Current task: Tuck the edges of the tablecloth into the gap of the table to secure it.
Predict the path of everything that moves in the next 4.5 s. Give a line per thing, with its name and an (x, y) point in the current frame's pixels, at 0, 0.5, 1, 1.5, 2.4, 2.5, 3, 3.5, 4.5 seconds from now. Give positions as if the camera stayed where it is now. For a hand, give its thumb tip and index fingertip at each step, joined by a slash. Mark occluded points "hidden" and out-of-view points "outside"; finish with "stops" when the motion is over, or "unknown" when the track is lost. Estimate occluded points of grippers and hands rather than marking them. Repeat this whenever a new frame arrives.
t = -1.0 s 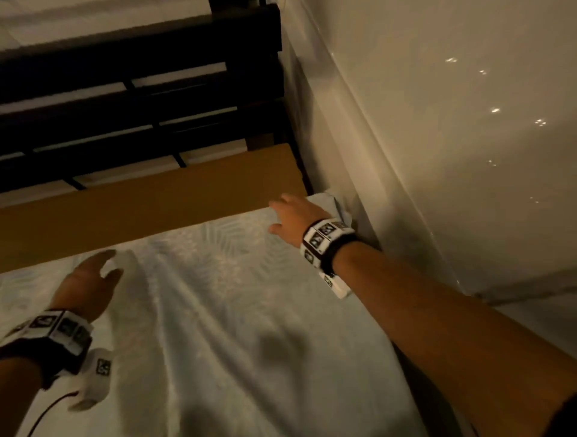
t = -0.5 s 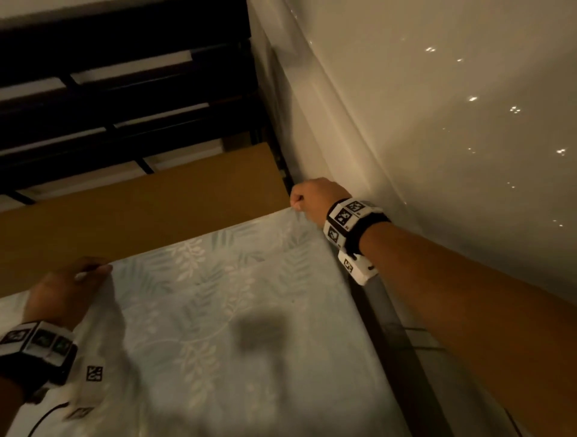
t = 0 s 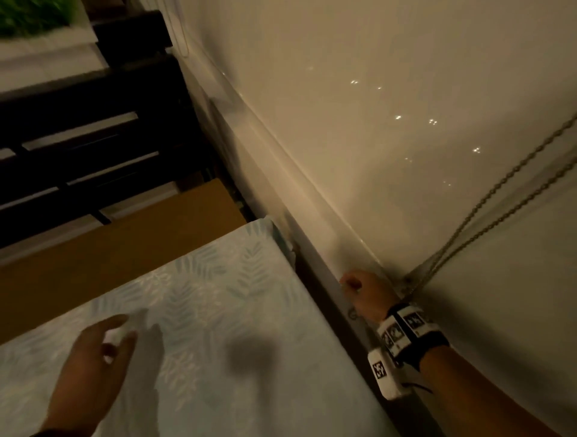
light blue leaf-patterned tablecloth: (198, 351) (226, 321) (268, 299) (259, 292) (250, 361) (249, 371) outside (275, 427) (303, 404)
left hand: (135, 333)/(130, 317) (275, 217)/(254, 227) (263, 212)/(262, 223) (263, 212)/(262, 225) (272, 216)/(261, 211) (272, 235)/(261, 219) outside outside outside
right hand: (340, 284)/(342, 292) (273, 227)/(273, 215) (272, 266)/(278, 252) (266, 228)/(265, 237) (288, 251)/(293, 252) (294, 245)/(296, 237) outside outside outside

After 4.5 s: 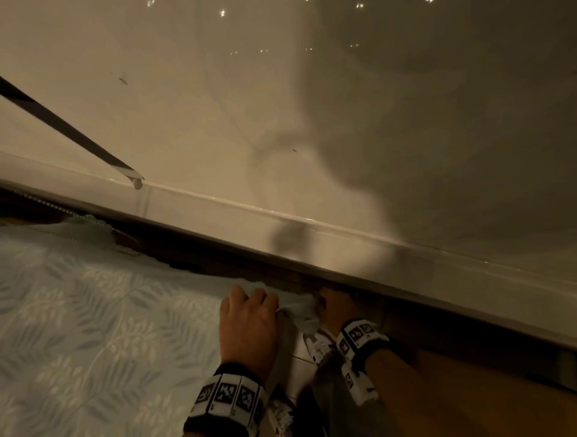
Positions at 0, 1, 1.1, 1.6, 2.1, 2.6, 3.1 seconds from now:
light blue leaf-patterned tablecloth: (99, 342) (103, 349) (106, 345) (100, 347) outside outside outside
left hand: (279, 314)/(271, 322) (276, 318)/(271, 317) (278, 312)/(271, 318) (280, 322)/(272, 322) outside outside outside
right hand: (317, 304)/(318, 301) (295, 331)/(305, 305) (289, 305)/(294, 294) (354, 299)/(365, 301) (369, 355)/(367, 354) outside outside

